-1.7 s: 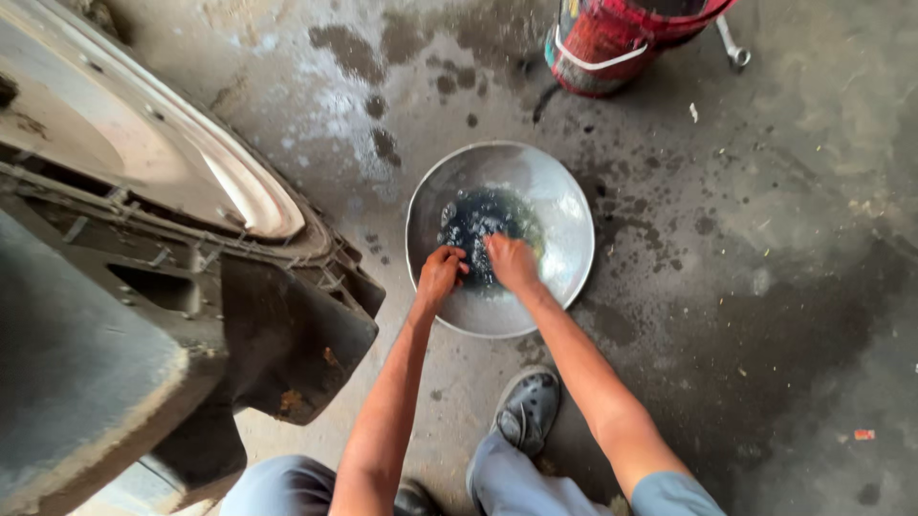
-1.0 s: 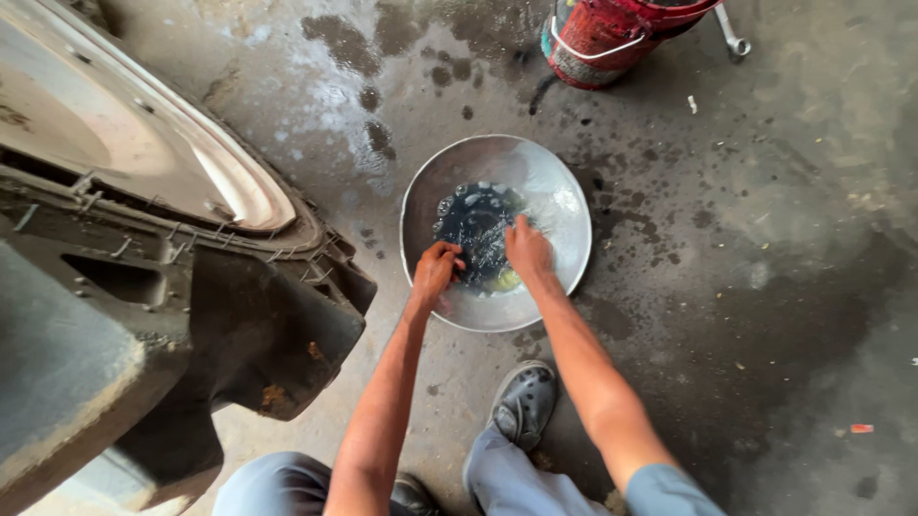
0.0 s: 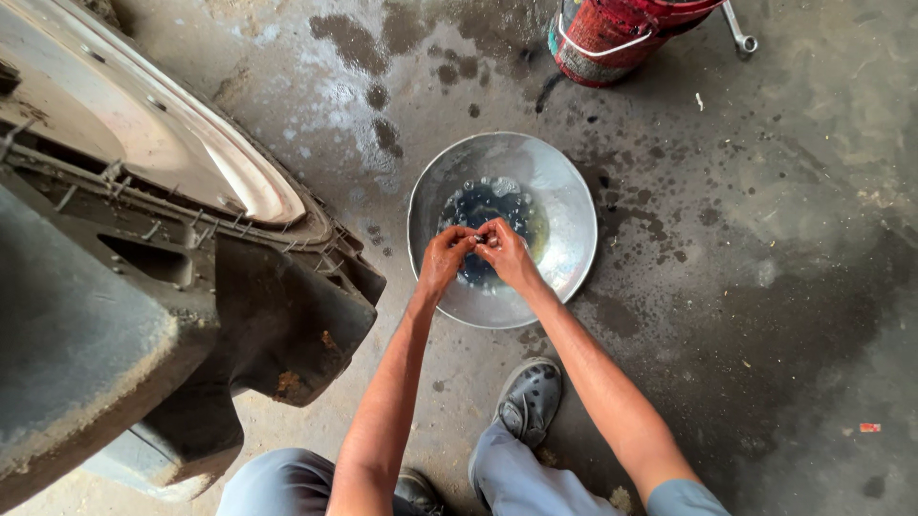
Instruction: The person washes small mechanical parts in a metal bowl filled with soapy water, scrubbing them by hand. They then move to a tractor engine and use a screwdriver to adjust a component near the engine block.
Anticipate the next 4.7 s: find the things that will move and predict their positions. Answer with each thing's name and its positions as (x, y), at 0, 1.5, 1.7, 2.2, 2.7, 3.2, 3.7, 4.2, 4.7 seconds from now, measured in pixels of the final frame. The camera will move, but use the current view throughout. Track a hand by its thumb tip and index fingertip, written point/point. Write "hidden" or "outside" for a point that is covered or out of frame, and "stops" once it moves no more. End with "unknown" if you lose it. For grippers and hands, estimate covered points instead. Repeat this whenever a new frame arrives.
small dark metal plug: (480, 238) (486, 233) (501, 232) (476, 243) (476, 247) (476, 252) (484, 250) hidden hidden
left hand: (471, 237)/(474, 236) (451, 236)/(457, 245) (455, 236)/(455, 255) (475, 256)/(468, 242) (472, 260)/(467, 252) (468, 253)/(469, 250) (486, 250)/(487, 245) (470, 247)/(467, 238) (468, 239)/(465, 229)
right hand: (477, 247)/(480, 235) (486, 243)/(493, 228) (499, 236)/(506, 226) (480, 240)/(484, 239) (498, 247)/(490, 247) (481, 260)/(476, 250) (495, 244)/(496, 244) (490, 233)/(484, 236) (520, 235)/(518, 225)

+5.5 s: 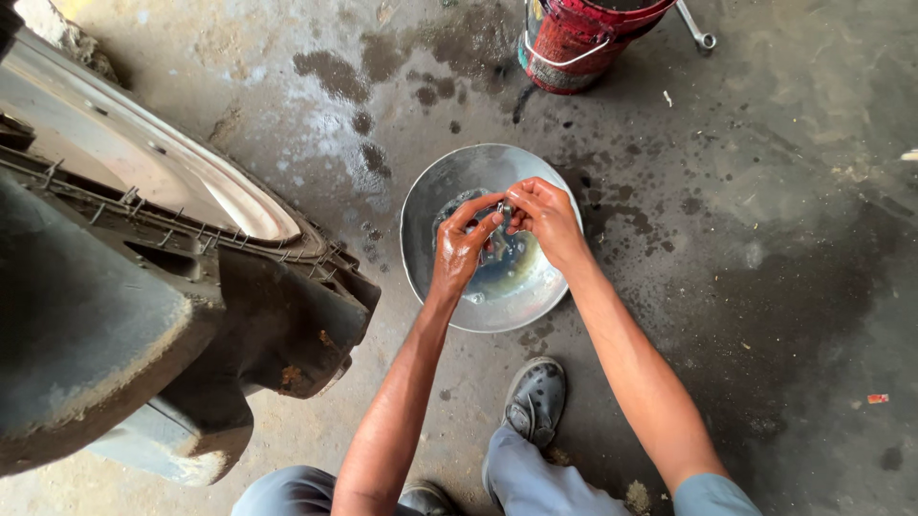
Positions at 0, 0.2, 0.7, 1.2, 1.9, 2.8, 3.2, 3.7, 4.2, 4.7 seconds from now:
round metal bowl: (492, 238) (492, 238) (492, 238) (492, 238) (492, 238) (492, 238) (492, 238) (492, 238) (492, 238) (499, 264)
small dark metal plug: (505, 209) (509, 201) (515, 199) hidden hidden (670, 68) (690, 45) stops
left hand: (501, 216)/(501, 199) (506, 211)/(504, 187) (511, 211)/(509, 185) (486, 223)/(485, 207) (489, 202)/(486, 195) (485, 196)/(485, 192) (490, 210)/(489, 203) (480, 259)/(476, 254) (488, 253)/(505, 241) (464, 273)/(462, 257)
right hand: (516, 191)/(509, 197) (529, 199)/(517, 191) (535, 208)/(524, 191) (510, 255)/(517, 250) (643, 153)/(649, 150) (661, 131)/(661, 108) (611, 123)/(614, 126) (515, 245)/(519, 244) (531, 238)/(532, 231) (570, 289)/(583, 275)

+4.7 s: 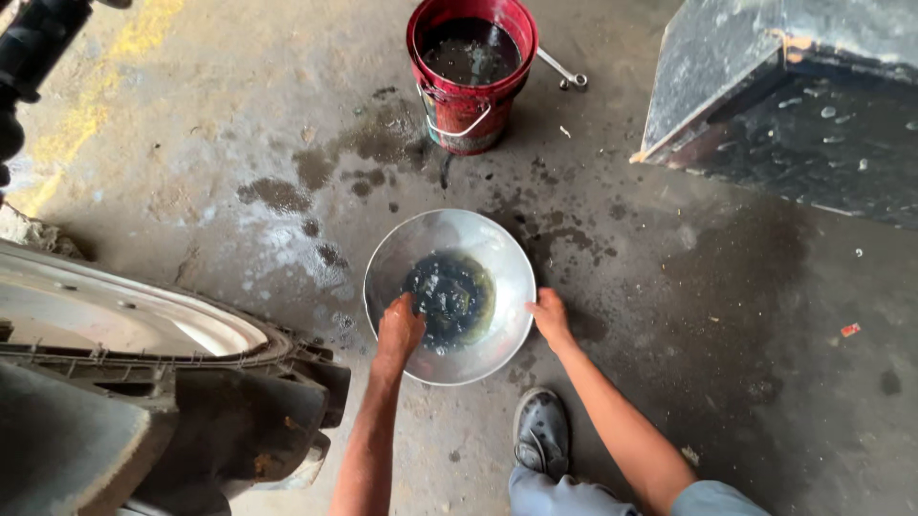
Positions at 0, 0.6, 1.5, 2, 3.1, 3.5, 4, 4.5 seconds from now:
round metal bowl: (450, 297) (450, 308) (299, 492) outside outside stops
small whitish cylindrical part: hidden hidden hidden hidden outside outside (444, 377) hidden
left hand: (418, 315)/(411, 301) (441, 314)/(440, 301) (294, 508)/(285, 501) outside outside outside (420, 480)/(427, 445) (480, 475)/(499, 420)
right hand: (524, 299)/(532, 283) (523, 304)/(513, 292) (332, 424)/(323, 419) outside outside outside outside/(505, 486) (503, 515)/(519, 484)

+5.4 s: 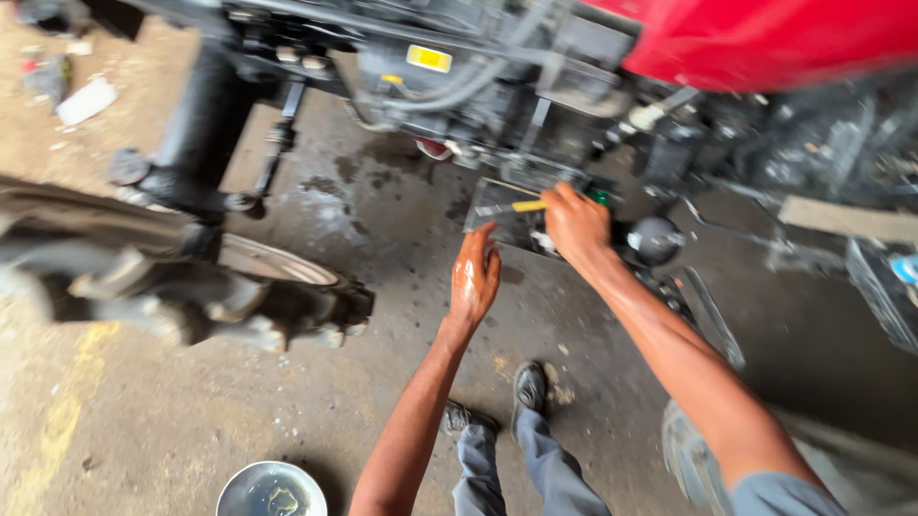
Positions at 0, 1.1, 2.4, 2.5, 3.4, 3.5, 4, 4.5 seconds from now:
green-handled screwdriver: (549, 204) hidden hidden hidden hidden hidden (307, 229) (304, 231)
left hand: (491, 252)/(493, 225) (245, 190)/(251, 182) (221, 133)/(220, 132) (232, 139)/(235, 133) (234, 132)/(240, 132) (233, 132)/(236, 130) (215, 134)/(223, 109) (206, 133)/(220, 126)
right hand: (550, 207)/(544, 199) (303, 196)/(292, 196) (274, 147)/(273, 164) (282, 146)/(281, 165) (268, 139)/(276, 152) (276, 141)/(278, 158) (255, 158)/(253, 179) (252, 161)/(248, 183)

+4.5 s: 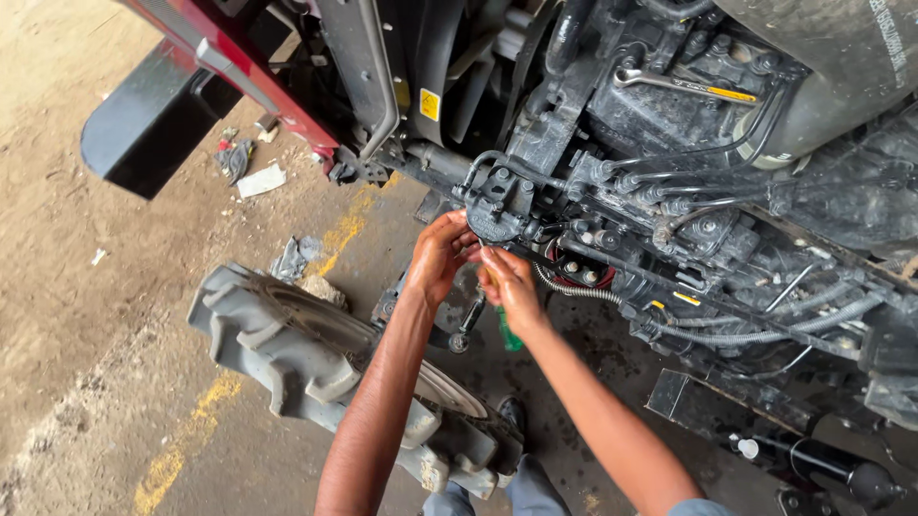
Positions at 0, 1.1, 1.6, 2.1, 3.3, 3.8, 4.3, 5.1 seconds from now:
green-handled screwdriver: (501, 308) (505, 313) (509, 311) (512, 318) (510, 294) (459, 290) (434, 289) (420, 303)
left hand: (462, 218)/(471, 215) (442, 215)/(448, 223) (459, 229)/(470, 220) (461, 226)/(472, 218) (458, 215)/(470, 213) (421, 228)/(429, 210) stops
right hand: (487, 249)/(475, 261) (492, 274)/(479, 286) (500, 273)/(486, 285) (501, 276)/(488, 288) (491, 259)/(479, 273) (442, 243)/(436, 254) (430, 242)/(417, 233) (431, 245)/(421, 245)

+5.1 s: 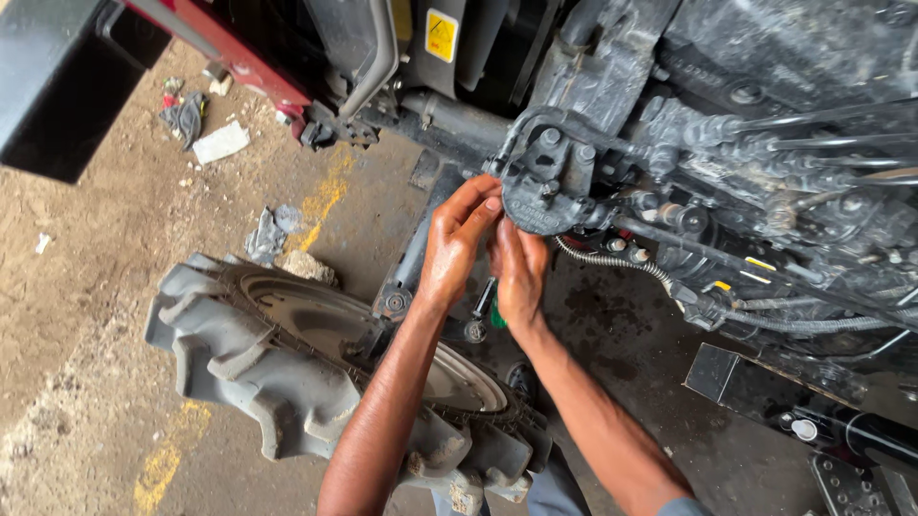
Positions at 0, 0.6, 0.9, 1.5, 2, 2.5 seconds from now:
green-handled screwdriver: (501, 297) (526, 293) (529, 295) (535, 298) (502, 305) (533, 285)
left hand: (492, 200)/(499, 185) (504, 209)/(513, 201) (499, 208)/(514, 192) (501, 208)/(516, 188) (504, 197)/(523, 190) (519, 199)/(529, 194)
right hand: (507, 224)/(493, 225) (523, 231)/(514, 248) (520, 228)/(507, 241) (528, 223)/(520, 240) (526, 228)/(509, 238) (537, 227)/(516, 233)

